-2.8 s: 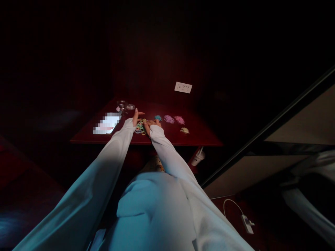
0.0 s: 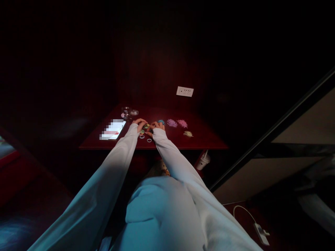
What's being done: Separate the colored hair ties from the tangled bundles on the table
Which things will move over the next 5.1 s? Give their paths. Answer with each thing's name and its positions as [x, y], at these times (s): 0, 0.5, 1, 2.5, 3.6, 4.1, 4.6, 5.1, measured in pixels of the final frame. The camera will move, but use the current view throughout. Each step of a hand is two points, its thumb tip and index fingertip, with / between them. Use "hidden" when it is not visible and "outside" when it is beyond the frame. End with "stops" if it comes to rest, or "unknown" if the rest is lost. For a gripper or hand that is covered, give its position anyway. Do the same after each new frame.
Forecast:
left hand: [147, 121]/[146, 124] [147, 123]/[147, 125] [150, 123]/[147, 130] [146, 127]/[146, 128] [148, 120]/[143, 123] [154, 125]/[148, 126] [142, 117]/[144, 122] [143, 118]/[146, 123]
right hand: [145, 131]/[146, 131] [149, 126]/[149, 128] [150, 124]/[151, 127] [193, 129]/[191, 131] [149, 130]/[150, 125] [151, 123]/[149, 129] [192, 119]/[189, 123] [179, 129]/[178, 131]

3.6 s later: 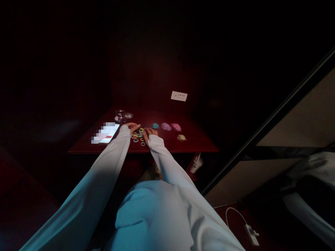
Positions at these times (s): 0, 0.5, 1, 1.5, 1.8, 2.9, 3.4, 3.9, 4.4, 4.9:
left hand: [142, 123]/[137, 126] [148, 128]/[142, 130] [136, 120]/[138, 125] [137, 121]/[140, 126] [138, 126]/[140, 127] [136, 124]/[138, 124] [137, 137]/[141, 132] [140, 136]/[139, 134] [138, 131]/[136, 130] [139, 138]/[140, 136]
right hand: [143, 133]/[144, 128] [145, 126]/[143, 132] [185, 123]/[182, 126] [173, 132]/[171, 134] [143, 137]/[146, 131] unknown

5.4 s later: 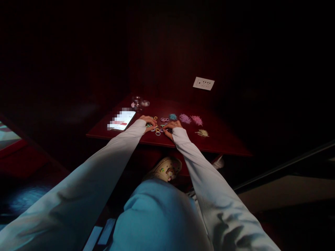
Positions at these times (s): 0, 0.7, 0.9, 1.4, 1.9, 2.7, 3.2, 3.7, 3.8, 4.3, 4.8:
left hand: [157, 126]/[154, 127] [158, 123]/[155, 124] [158, 124]/[156, 124] [157, 121]/[155, 122] [157, 121]/[156, 122] [159, 120]/[156, 121] [158, 119]/[156, 119] [157, 118]/[155, 122] [157, 118]/[155, 122] [157, 123]/[157, 122] [161, 131]/[161, 128]
right hand: [163, 130]/[161, 130] [156, 121]/[157, 124] [158, 121]/[158, 124] [163, 119]/[163, 124] [179, 111]/[180, 115] unknown

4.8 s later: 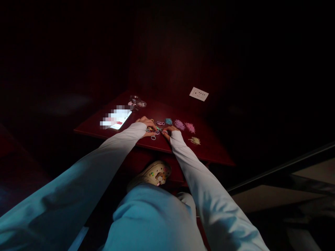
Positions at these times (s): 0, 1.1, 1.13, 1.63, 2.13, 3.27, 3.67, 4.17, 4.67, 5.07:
small yellow hair tie: hidden hidden hidden hidden hidden [197, 132] [200, 138] hidden hidden hidden
left hand: [156, 134]/[156, 131] [155, 133]/[156, 131] [155, 134]/[156, 132] [156, 129]/[154, 128] [151, 119]/[150, 121] [155, 118]/[155, 121] [153, 121]/[153, 125] [166, 128]/[168, 120] [159, 124]/[162, 124] [152, 124]/[154, 122]
right hand: [160, 130]/[162, 132] [160, 130]/[159, 130] [161, 129]/[159, 129] [161, 134]/[160, 131] [155, 131]/[156, 131] [198, 130]/[199, 132] [203, 137]/[204, 138] [190, 128]/[189, 129] [173, 128]/[174, 129] [199, 136]/[200, 139]

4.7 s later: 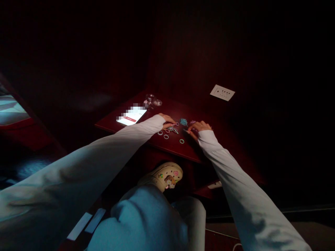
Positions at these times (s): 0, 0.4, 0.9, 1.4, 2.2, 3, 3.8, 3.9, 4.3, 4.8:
left hand: [172, 124]/[175, 125] [164, 125]/[167, 123] [145, 130]/[149, 122] [151, 135]/[151, 123] [183, 131]/[188, 125] [163, 116]/[166, 116] [163, 116]/[165, 118] [163, 116]/[165, 119] [164, 115]/[167, 118] [164, 127]/[164, 121]
right hand: [188, 130]/[188, 131] [217, 142]/[219, 146] [201, 134]/[199, 133] [186, 141]/[190, 128] [222, 157]/[220, 151] [209, 147]/[211, 148] [210, 147]/[209, 147] [211, 147]/[208, 147] [212, 148]/[212, 149] [186, 122]/[187, 122]

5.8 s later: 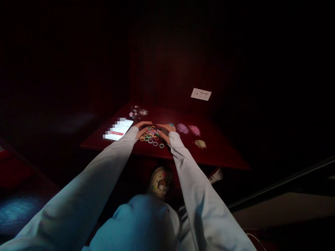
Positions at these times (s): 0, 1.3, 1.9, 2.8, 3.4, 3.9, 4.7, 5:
pile of multicolored hair ties: [151, 136] [155, 137] [153, 134] [151, 135] [153, 137] [156, 137] stops
left hand: [148, 127]/[151, 125] [151, 137]/[153, 136] [148, 138]/[149, 137] [150, 136]/[150, 136] [156, 137]/[157, 130] [156, 133]/[156, 135] [157, 134]/[155, 134] [155, 132]/[154, 133]
right hand: [158, 131]/[155, 126] [157, 134]/[158, 130] [154, 136]/[155, 137] [153, 136]/[154, 137] [158, 130]/[158, 134] [160, 127]/[159, 133] [160, 127]/[160, 130] [164, 126]/[164, 129]

